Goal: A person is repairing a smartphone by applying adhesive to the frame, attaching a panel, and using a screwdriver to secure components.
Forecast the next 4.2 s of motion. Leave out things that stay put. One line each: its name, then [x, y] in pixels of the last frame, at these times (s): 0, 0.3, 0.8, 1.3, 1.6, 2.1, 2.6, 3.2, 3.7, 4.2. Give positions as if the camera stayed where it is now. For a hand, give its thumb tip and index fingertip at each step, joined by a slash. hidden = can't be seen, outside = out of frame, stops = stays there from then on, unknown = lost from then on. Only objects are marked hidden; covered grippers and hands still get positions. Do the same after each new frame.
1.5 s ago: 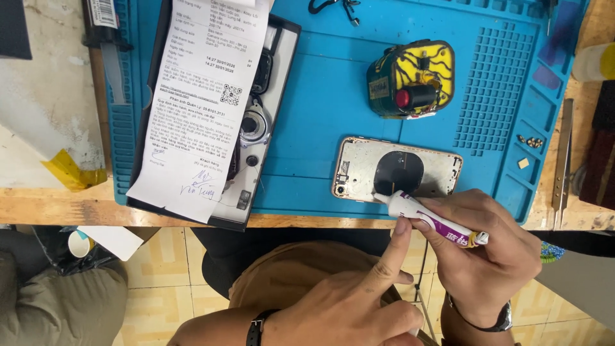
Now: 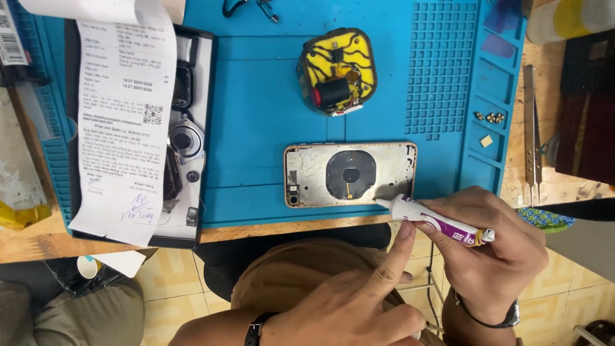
white and purple glue tube: [437, 221] [443, 212] [467, 220] [460, 211] [461, 197] [469, 195] [468, 177] [462, 172] [419, 161] [386, 172]
small white glue cap with pin: hidden hidden [439, 329] [435, 323] [439, 318] [446, 309] [446, 292] [443, 291] [411, 293] [377, 308]
left hand: [415, 333]/[389, 331] [432, 328]/[396, 320] [446, 332]/[409, 323] [442, 321]/[411, 317] [446, 319]/[419, 305] [454, 321]/[425, 301] [449, 309]/[427, 294] [449, 307]/[426, 289] [410, 317]/[401, 292] [379, 316]/[361, 303]
right hand: [411, 218]/[434, 207] [419, 206]/[439, 199] [438, 213]/[462, 205] [433, 203]/[455, 195] [434, 193]/[459, 183] [439, 191]/[469, 184] [441, 169]/[469, 166] [435, 165]/[461, 156] [390, 154]/[415, 146] [362, 168]/[384, 154]

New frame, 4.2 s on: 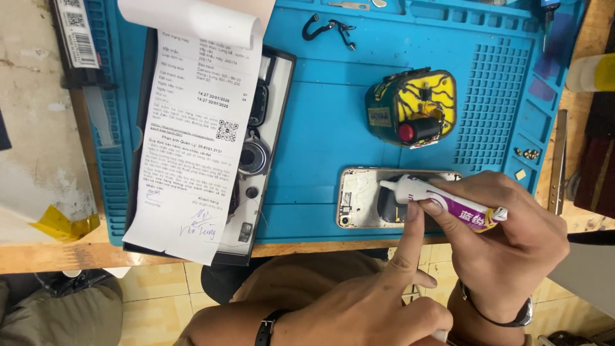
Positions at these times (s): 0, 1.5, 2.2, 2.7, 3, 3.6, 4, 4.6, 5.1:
white and purple glue tube: [446, 202] [461, 196] [500, 198] [484, 196] [493, 196] [513, 200] [516, 211] [502, 229] [497, 240]
small white glue cap with pin: [440, 334] [459, 325] [498, 325] [486, 324] [495, 320] [508, 317] [499, 322] [480, 336] [357, 248]
left hand: [442, 343]/[422, 329] [470, 339]/[445, 319] [506, 340]/[488, 316] [495, 339]/[474, 321] [504, 333]/[483, 316] [521, 334]/[498, 308] [506, 336]/[485, 313] [482, 341]/[466, 327] [384, 235]/[354, 240]
right hand: [420, 195]/[445, 184] [436, 183]/[459, 178] [472, 186]/[499, 182] [455, 185]/[483, 179] [466, 183]/[492, 181] [486, 187]/[512, 184] [497, 197]/[520, 199] [482, 216]/[513, 219] [479, 225]/[510, 232]

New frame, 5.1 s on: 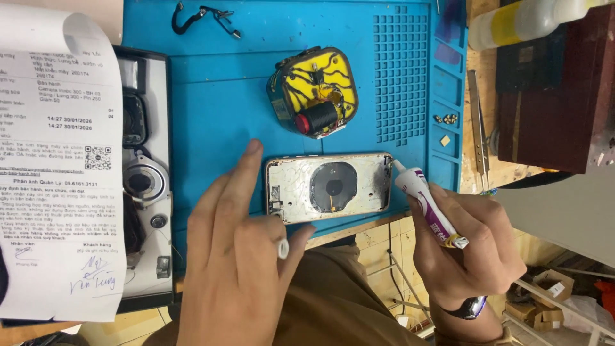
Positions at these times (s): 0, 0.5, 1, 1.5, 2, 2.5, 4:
white and purple glue tube: [429, 206] [430, 217] [434, 222] [445, 232] [447, 243] [444, 249] [431, 279]
small white glue cap with pin: [283, 249] [287, 243] [290, 317] [287, 341] hidden hidden hidden
smartphone body with exposed back: [330, 187] [335, 197] [351, 218] [357, 223] [363, 232] stops
left hand: [314, 227]/[274, 242] [320, 230]/[279, 231] [349, 273]/[298, 300] [349, 298]/[313, 234] [336, 316]/[324, 267] [303, 308]/[321, 272] [361, 283]/[322, 274]
right hand: [411, 194]/[438, 195] [414, 205]/[438, 208] [420, 212]/[445, 210] [430, 222]/[452, 218] [430, 233]/[455, 231] [428, 238]/[453, 238] [413, 270]/[440, 263]

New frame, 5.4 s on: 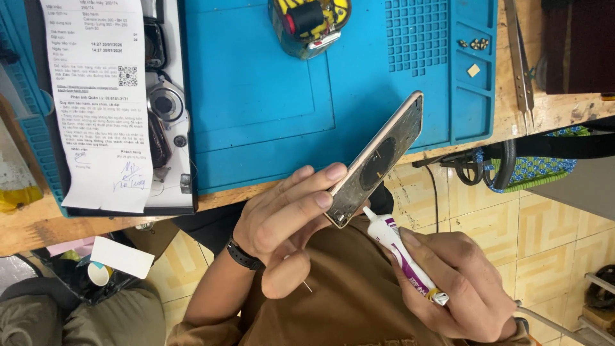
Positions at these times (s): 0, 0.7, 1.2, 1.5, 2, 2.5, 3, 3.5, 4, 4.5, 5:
white and purple glue tube: [405, 258] [456, 274] [358, 150] [328, 130] [326, 125] [315, 129] [312, 129] [312, 142] [312, 159] [316, 176] [323, 186]
small white glue cap with pin: [306, 284] [287, 245] [253, 171] [274, 181] [280, 187] [280, 188] [279, 189] [281, 190] [281, 191] [282, 198] [281, 198]
smartphone body with exposed back: [375, 161] [363, 142] [340, 113] stops
left hand: [321, 208]/[318, 199] [350, 201]/[323, 219] [317, 157]/[247, 162] [316, 165]/[274, 179] [315, 164]/[267, 191] [314, 167]/[268, 191] [314, 166]/[265, 190] [313, 169]/[271, 196] [314, 179]/[267, 198] [319, 183]/[274, 200] [312, 184]/[268, 202]
right hand: [395, 257]/[413, 240] [432, 268]/[453, 242] [336, 145]/[356, 130] [306, 127]/[327, 110] [307, 122]/[323, 110] [295, 122]/[309, 113] [296, 121]/[304, 117] [296, 137]/[306, 132] [297, 156]/[307, 143] [303, 180]/[311, 160] [316, 189]/[323, 170]

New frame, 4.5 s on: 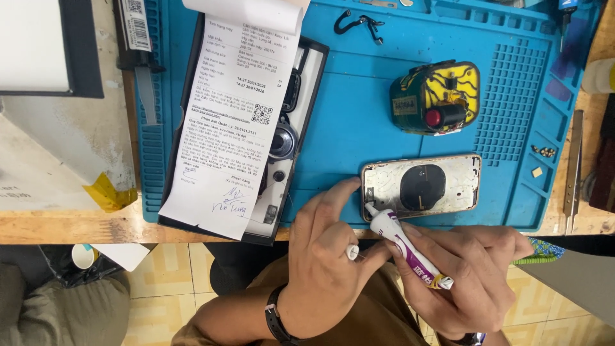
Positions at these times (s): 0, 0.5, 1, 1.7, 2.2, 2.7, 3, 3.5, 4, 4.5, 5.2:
white and purple glue tube: [408, 249] [410, 260] [415, 265] [429, 265] [553, 274] [552, 336] outside outside outside outside outside
small white glue cap with pin: [353, 252] [349, 252] [348, 252] [346, 256] [348, 311] outside outside outside outside outside outside
left hand: [388, 245]/[349, 254] [378, 243]/[343, 254] [380, 245]/[344, 254] [383, 241]/[339, 258] outside/[366, 325] outside outside outside outside outside outside
right hand: [393, 247]/[405, 232] [403, 259]/[413, 243] [402, 261]/[412, 247] [405, 252]/[423, 245] [571, 300]/[576, 264] [584, 336]/[532, 309] outside/[544, 334] outside/[530, 326] outside/[533, 331] outside/[554, 332] outside/[535, 328]

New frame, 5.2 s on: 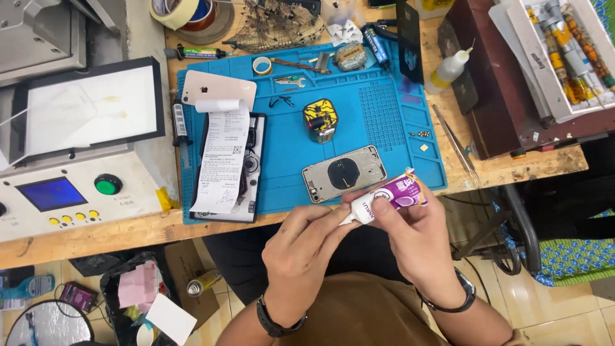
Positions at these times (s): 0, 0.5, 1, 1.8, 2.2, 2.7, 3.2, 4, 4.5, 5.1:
white and purple glue tube: [384, 200] [433, 17] [363, 39] hidden hidden hidden hidden hidden hidden hidden
small white glue cap with pin: [347, 220] [428, 41] [379, 60] hidden hidden hidden hidden hidden hidden hidden
pink back glass panel with Apple logo: [219, 89] [219, 89] [212, 91] [296, 185] [346, 241] [360, 166] [350, 173] [346, 169] stops
left hand: [351, 222]/[346, 208] [239, 192]/[219, 170] [298, 236]/[281, 217] [251, 256]/[236, 225] [320, 236]/[304, 200] [314, 196]/[286, 179] [322, 185]/[293, 169] [319, 180]/[296, 165] [314, 182]/[293, 165] [311, 181]/[301, 167]
right hand: [377, 200]/[369, 195] outside/[439, 5] [217, 86]/[217, 71] unknown

